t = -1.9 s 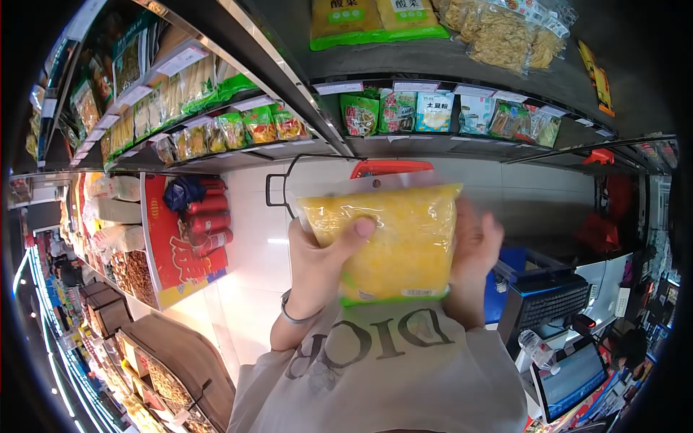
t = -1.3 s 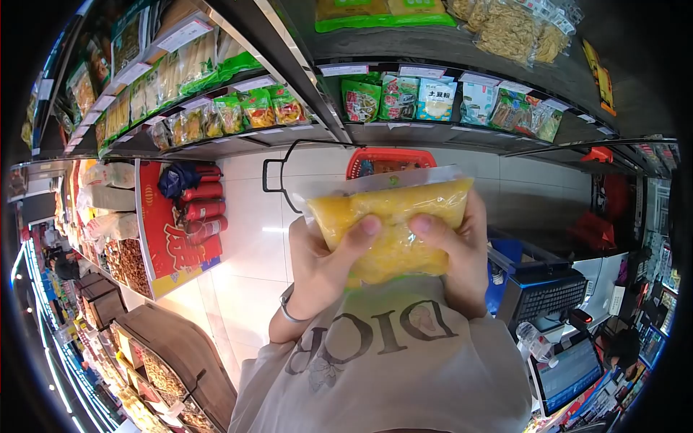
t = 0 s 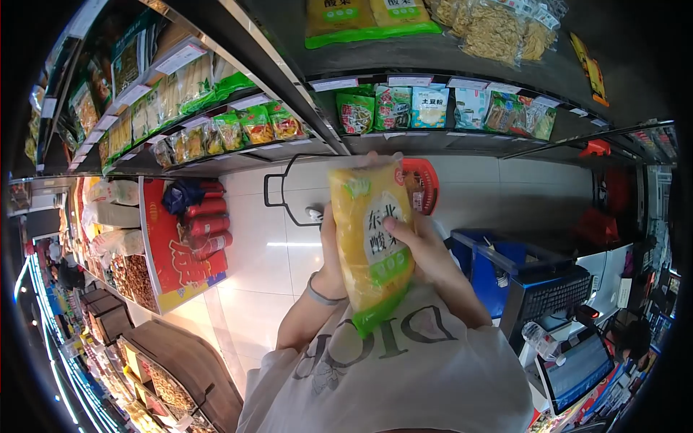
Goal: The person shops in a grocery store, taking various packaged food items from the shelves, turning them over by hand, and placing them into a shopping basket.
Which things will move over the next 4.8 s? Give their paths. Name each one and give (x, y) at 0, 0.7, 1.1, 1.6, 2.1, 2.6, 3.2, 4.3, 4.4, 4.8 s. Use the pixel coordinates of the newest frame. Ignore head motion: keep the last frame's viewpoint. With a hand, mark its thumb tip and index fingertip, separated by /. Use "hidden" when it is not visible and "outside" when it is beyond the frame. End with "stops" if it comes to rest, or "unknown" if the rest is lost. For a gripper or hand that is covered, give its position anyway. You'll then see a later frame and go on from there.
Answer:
yellow pickled cabbage bag: (374, 238) (384, 222) (376, 226) (396, 206) (392, 203) (391, 205) (398, 191) stops
red shopping basket with black handle: (418, 186) (418, 186) (418, 186) (418, 186) (418, 186) (418, 186) (418, 186) (304, 180) (314, 181) (331, 187)
left hand: (338, 202)/(376, 176) (367, 218)/(369, 189) (367, 232)/(374, 208) (382, 231)/(393, 197) (373, 232)/(382, 196) (370, 225)/(376, 195) (321, 210)/(325, 207) (264, 198)/(267, 196) (271, 197)/(276, 196) (277, 206)/(281, 204)
right hand: (385, 222)/(376, 209) (417, 223)/(416, 201) (415, 234)/(416, 204) (427, 228)/(429, 199) (420, 228)/(430, 194) (420, 219)/(423, 189) (446, 213)/(444, 211) (382, 290)/(383, 283) (373, 297)/(375, 289) (349, 308)/(351, 297)

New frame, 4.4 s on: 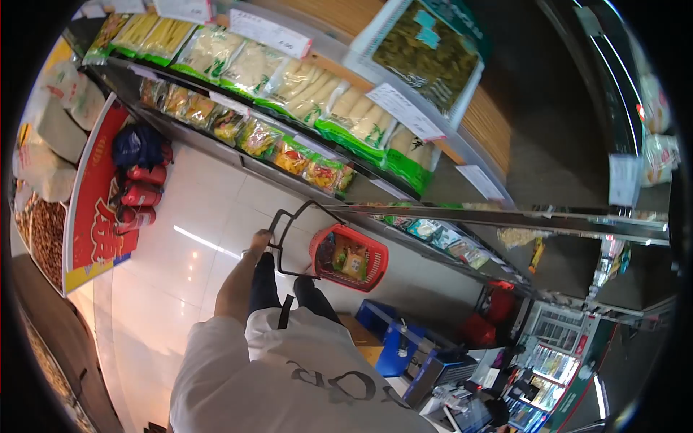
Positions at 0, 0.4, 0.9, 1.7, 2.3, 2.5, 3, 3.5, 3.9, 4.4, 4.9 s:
red shopping basket with black handle: (349, 258) (356, 263) (356, 268) (318, 251) (260, 225) (250, 219) stops
green pack of thick bamboo shoots: (357, 121) (357, 121) (357, 121) (357, 121) (357, 121) (357, 121) (357, 121) (357, 121) (370, 140) (362, 137) (272, 167)
left hand: (271, 234)/(272, 232) (287, 254)/(291, 253) (302, 278)/(301, 277) (245, 234)/(246, 230) (156, 189)/(160, 187) (144, 181)/(146, 180) (187, 191)/(189, 186) (315, 128)/(316, 115) (354, 125)/(335, 127) (334, 124)/(343, 121) (225, 151)/(272, 148)
right hand: (359, 361)/(359, 354) (323, 362)/(325, 353) (308, 380)/(307, 372) (282, 318)/(281, 307) (233, 292)/(234, 291) (232, 305)/(232, 299) (264, 296)/(261, 290) (386, 195)/(387, 189) (379, 167)/(373, 175) (356, 168)/(358, 186) (273, 236)/(278, 214)

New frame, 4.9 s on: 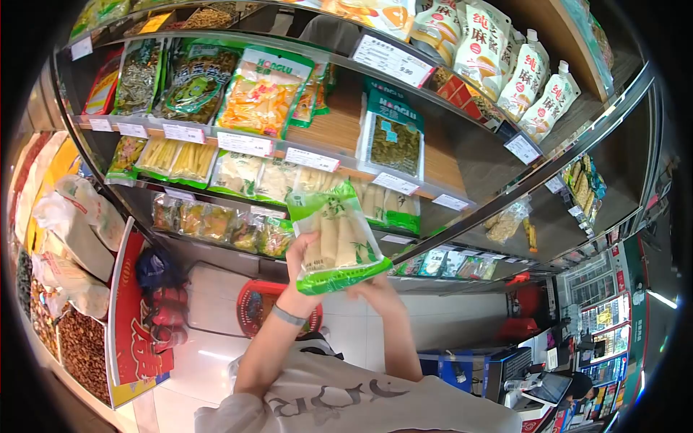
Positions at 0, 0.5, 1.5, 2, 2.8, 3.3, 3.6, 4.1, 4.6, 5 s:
green pack of thick bamboo shoots: (336, 238) (285, 254) (263, 235) (262, 235) (264, 263) (268, 266) (257, 272) (265, 323) (273, 303) (280, 301)
left hand: (315, 232)/(338, 225) (261, 298)/(279, 256) (224, 263)/(261, 233) (212, 274)/(245, 244) (220, 242)/(306, 229) (231, 275)/(270, 253) (214, 283)/(238, 262) (239, 323)/(255, 314) (261, 305)/(268, 299) (277, 283)/(283, 277)
right hand: (348, 280)/(344, 268) (371, 335)/(328, 299) (290, 337)/(261, 291) (336, 332)/(313, 265) (257, 357)/(238, 309) (306, 330)/(328, 266) (310, 323)/(319, 273) (296, 341)/(296, 322) (293, 318)/(296, 313) (325, 312)/(327, 311)

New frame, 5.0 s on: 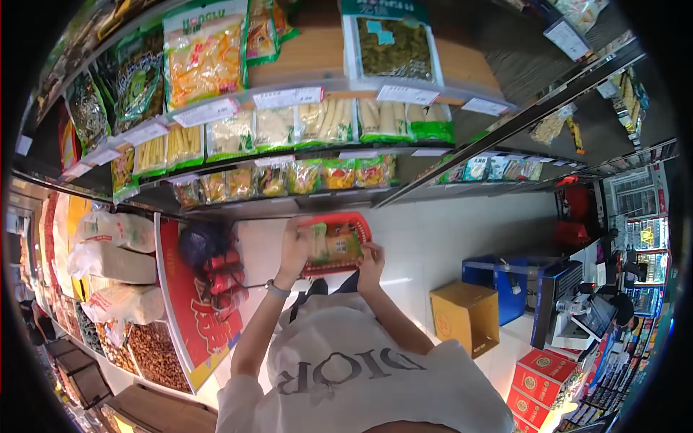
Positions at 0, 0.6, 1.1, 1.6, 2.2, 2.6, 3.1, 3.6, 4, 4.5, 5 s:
green pack of slender bamboo shoots: (326, 121) (326, 121) (326, 121) (301, 160) (279, 211) (238, 230) (208, 257) (241, 248) (268, 245) (249, 260) (260, 267)
left hand: (305, 232)/(310, 224) (312, 124)/(300, 110) (311, 111)/(310, 114) (264, 182)/(277, 175) (189, 334)/(209, 290) (162, 341)/(184, 311) (181, 333)/(226, 268) (215, 313)/(244, 269) (231, 316)/(236, 254) (221, 273)/(273, 227) (242, 272)/(267, 243)
right hand: (364, 249)/(366, 246) (389, 215)/(391, 210) (381, 206)/(380, 199) (373, 197)/(354, 204) (352, 322)/(344, 293) (290, 362)/(293, 321) (271, 337)/(229, 324) (348, 358)/(347, 280) (311, 346)/(338, 325) (286, 381)/(260, 356) (324, 283)/(329, 235)

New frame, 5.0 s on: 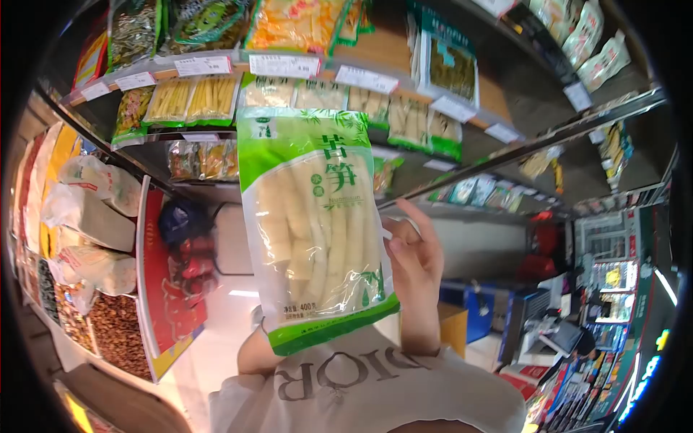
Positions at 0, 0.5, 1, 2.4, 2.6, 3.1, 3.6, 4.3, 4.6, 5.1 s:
green pack of slender bamboo shoots: (316, 227) (302, 271) (313, 269) (309, 219) (309, 219) (309, 219) hidden hidden hidden hidden
green pouch of white bamboo shoot pieces: (322, 96) (322, 96) (322, 96) (322, 96) (322, 96) (323, 106) (337, 170) (326, 233) (292, 265) (329, 265)
left hand: (298, 228)/(329, 203) (269, 285)/(290, 269) (285, 270)/(302, 259) (299, 147)/(301, 126) (300, 148)/(298, 123) (309, 147)/(309, 135) (318, 195)/(313, 173) (333, 327)/(309, 260) (300, 388)/(284, 256) (320, 329)/(305, 266)
right hand: (395, 243)/(398, 202) (336, 283)/(325, 264) (344, 282)/(336, 263) (351, 129)/(357, 126) (343, 122)/(351, 123) (355, 98)/(352, 97) (391, 215)/(378, 208) (378, 321)/(339, 286) (318, 361)/(322, 331) (425, 341)/(390, 243)

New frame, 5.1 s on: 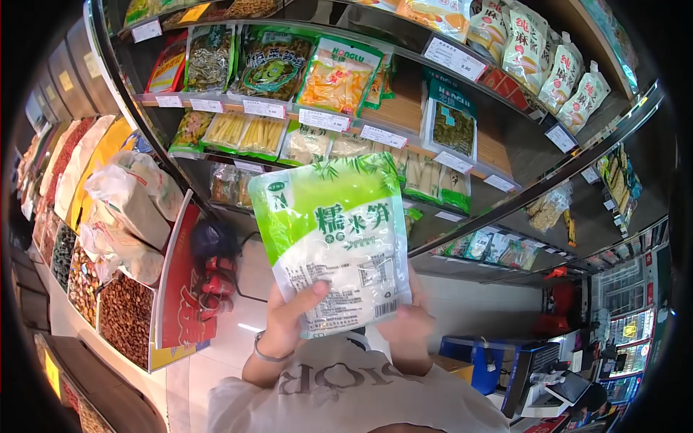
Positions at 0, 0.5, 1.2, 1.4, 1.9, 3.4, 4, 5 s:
green pouch of white bamboo shoot pieces: (336, 245) (357, 254) (335, 251) (350, 262) (349, 278) (329, 259) hidden hidden
green pouch of white bamboo shoot pieces: (305, 145) (305, 145) (305, 145) (305, 145) (305, 145) (309, 147) (319, 252) (302, 252)
left hand: (322, 284)/(320, 249) (353, 283)/(295, 209) (312, 256)/(320, 242) (343, 257)/(340, 240) (329, 280)/(328, 267) (302, 229)/(309, 222) (299, 240)/(320, 244) (322, 318)/(304, 254)
right hand: (398, 310)/(382, 245) (350, 315)/(362, 276) (373, 284)/(393, 251) (368, 280)/(377, 260) (358, 299)/(361, 290) (325, 147)/(329, 155) (338, 293)/(328, 289) (331, 325)/(334, 263)

